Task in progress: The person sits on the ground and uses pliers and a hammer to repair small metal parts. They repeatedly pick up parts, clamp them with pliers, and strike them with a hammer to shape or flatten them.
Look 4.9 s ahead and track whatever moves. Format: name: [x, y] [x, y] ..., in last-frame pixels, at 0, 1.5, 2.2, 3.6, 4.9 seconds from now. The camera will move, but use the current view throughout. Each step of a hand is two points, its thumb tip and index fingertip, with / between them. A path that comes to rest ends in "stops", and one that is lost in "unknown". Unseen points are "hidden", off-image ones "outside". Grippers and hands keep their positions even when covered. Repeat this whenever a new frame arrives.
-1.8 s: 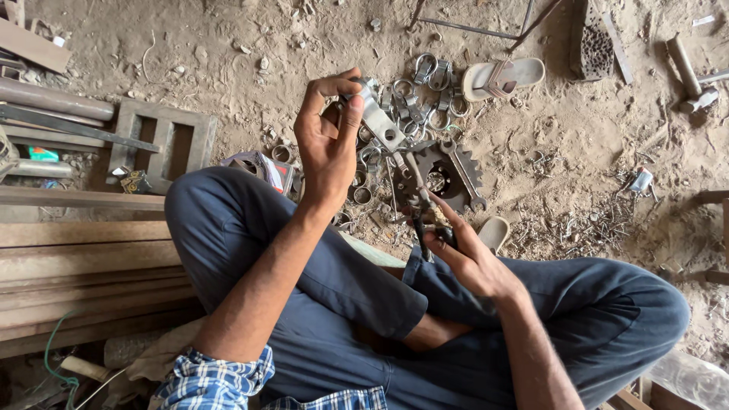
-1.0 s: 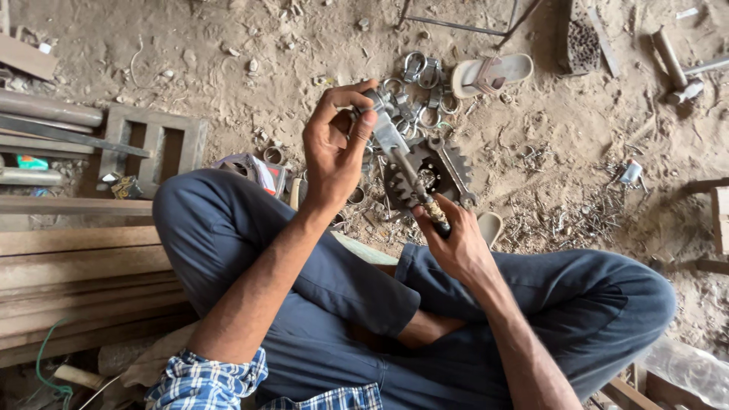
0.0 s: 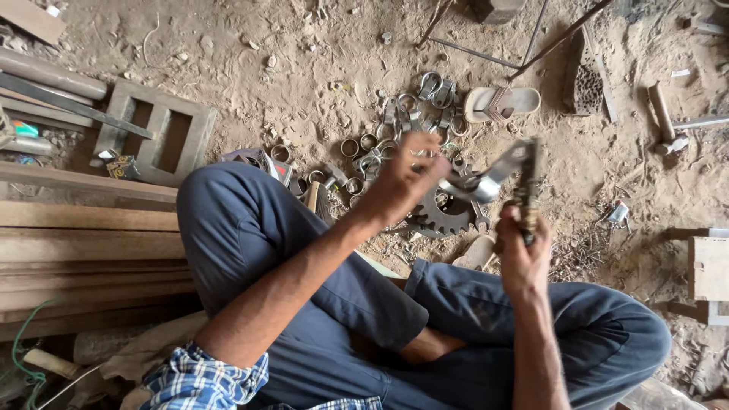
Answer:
silver ring clamp with bolted flat tab: [481, 186] [388, 172] [389, 176] [605, 123] hidden
pliers with wrapped dark handles: [527, 199] [436, 237] [434, 241] [568, 207] [692, 234]
left hand: [446, 160]/[438, 143] [394, 124]/[397, 169] [397, 131]/[400, 174] [376, 111]/[406, 134] [368, 113]/[398, 133]
right hand: [509, 211]/[502, 220] [453, 269]/[449, 246] [448, 274]/[443, 248] [556, 235]/[546, 211] [630, 238]/[637, 229]

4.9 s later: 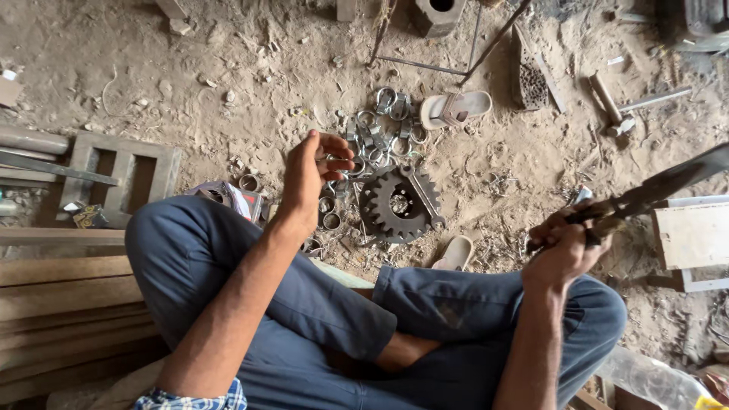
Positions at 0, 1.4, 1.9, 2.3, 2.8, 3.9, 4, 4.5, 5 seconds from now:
silver ring clamp with bolted flat tab: hidden [688, 179] [560, 189] [621, 144] [539, 173] [664, 175] [665, 188] [534, 180] [625, 136]
pliers with wrapped dark handles: [621, 207] [596, 215] [524, 215] [540, 206] [511, 211] [587, 214] [588, 217] [510, 211] [545, 198]
left hand: [307, 135]/[340, 150] [313, 137]/[339, 149] [320, 138]/[342, 148] [317, 140]/[339, 148] [319, 138]/[340, 147] [322, 142]/[343, 150] stops
right hand: [570, 220]/[574, 210] [558, 225]/[571, 214] [515, 219]/[511, 211] [516, 215]/[521, 204] [501, 219]/[499, 211] [550, 219]/[559, 206] [548, 223]/[561, 209] [499, 216]/[500, 212] [516, 213]/[522, 205]

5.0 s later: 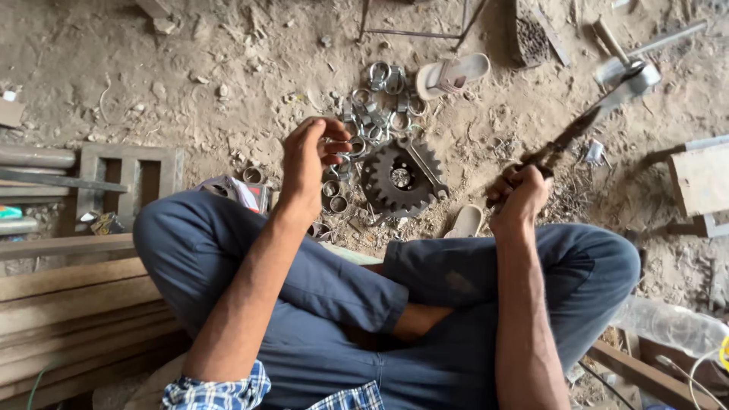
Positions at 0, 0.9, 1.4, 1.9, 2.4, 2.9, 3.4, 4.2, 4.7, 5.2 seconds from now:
silver ring clamp with bolted flat tab: [629, 77] [642, 108] [561, 91] [612, 112] [466, 108] [361, 126] [334, 151] [336, 151] [333, 145] [345, 161]
pliers with wrapped dark handles: [549, 154] [560, 162] [555, 161] [551, 168] [529, 149] [448, 158] [439, 168] [438, 168] [442, 163] [433, 164]
left hand: [317, 124]/[338, 129] [323, 124]/[346, 132] [324, 124]/[347, 134] [328, 123]/[343, 129] [309, 130]/[325, 135] [320, 122]/[347, 106] [348, 153]/[354, 130] [353, 154]/[363, 133] [344, 147]/[347, 129] [347, 144]/[352, 144]
right hand: [520, 173]/[526, 164] [534, 181]/[541, 165] [560, 170]/[573, 160] [528, 170]/[530, 184] [515, 171]/[533, 151] [451, 181]/[463, 158] [436, 196]/[445, 155] [437, 196]/[444, 152] [437, 193]/[446, 146] [466, 194]/[468, 167]

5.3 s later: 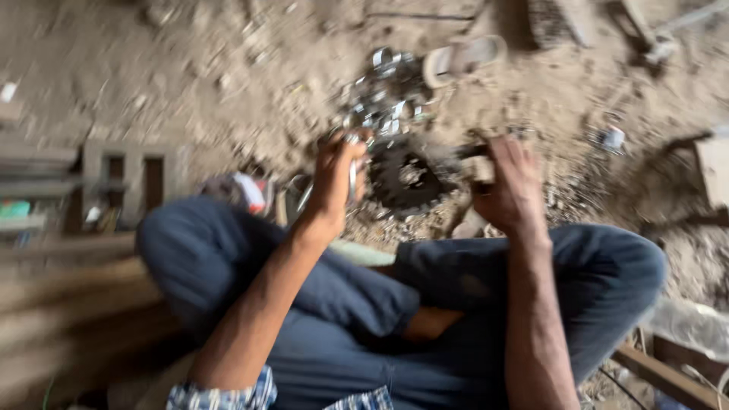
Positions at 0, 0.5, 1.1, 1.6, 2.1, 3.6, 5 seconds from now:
silver ring clamp with bolted flat tab: [352, 169] [345, 131] [352, 136] [373, 147] [375, 138] [391, 187] [402, 239]
pliers with wrapped dark handles: [469, 167] [459, 157] [318, 200] [353, 206] stops
steel open-ended wrench: [418, 164] [418, 164] [418, 164] [418, 164] [441, 158] [426, 195] [446, 235]
left hand: [354, 148]/[361, 146] [336, 128]/[358, 113] [342, 115]/[359, 113] [356, 123]/[376, 128] [356, 126]/[378, 96] [393, 156]/[406, 150] [427, 199]/[421, 220]
right hand: [475, 180]/[485, 135] [494, 165]/[504, 160] [402, 202]/[423, 160] [452, 166]/[461, 157] [471, 166]/[460, 156] [444, 191]/[442, 205] [462, 237]/[454, 227]

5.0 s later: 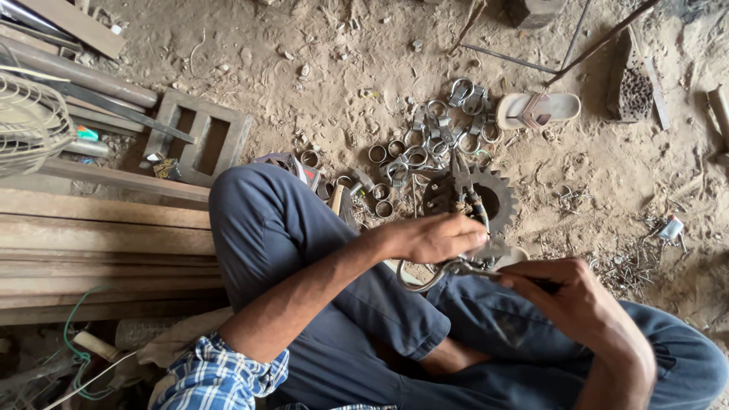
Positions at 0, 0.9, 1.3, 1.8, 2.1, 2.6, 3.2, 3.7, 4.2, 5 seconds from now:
silver ring clamp with bolted flat tab: [447, 266] [420, 121] [407, 130] [449, 169] [458, 206] [449, 199] [460, 195] [475, 209] [471, 211] [480, 214]
steel open-ended wrench: [501, 277] [423, 180] [416, 182] [469, 211] [497, 225] [561, 228] [489, 198] stops
left hand: [484, 235]/[470, 254] [410, 120]/[412, 114] [381, 102]/[405, 122] [440, 130]/[458, 152] [468, 168]/[464, 195] [453, 164]/[452, 188] [456, 165]/[474, 171] [487, 236]/[493, 199] [479, 223]/[486, 193] [475, 198]/[479, 204]
right hand: [510, 283]/[503, 271] [439, 219]/[440, 190] [419, 236]/[405, 208] [484, 237]/[485, 217] [521, 238]/[515, 221] [547, 227]/[558, 223] [509, 224]/[517, 206] [485, 232]/[486, 228] [469, 241]/[474, 234] [469, 244]/[477, 238]

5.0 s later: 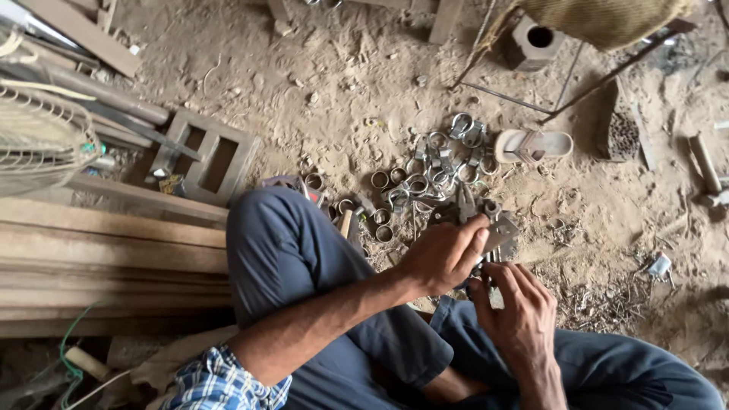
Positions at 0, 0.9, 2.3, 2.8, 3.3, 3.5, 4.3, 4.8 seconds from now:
silver ring clamp with bolted flat tab: [487, 248] [497, 252] [485, 250] [475, 263] [478, 254] [479, 251] [477, 255] [478, 257]
left hand: [484, 233]/[486, 238] [492, 247]/[490, 242] [483, 235]/[481, 227] [480, 233]/[482, 226] [477, 229]/[476, 219] [476, 228]/[476, 225] [478, 224]/[478, 217] [478, 228]/[477, 224]
right hand: [477, 278]/[485, 272] [484, 277]/[486, 269] [481, 277]/[488, 264] [484, 274]/[489, 268] [479, 273]/[484, 262] stops

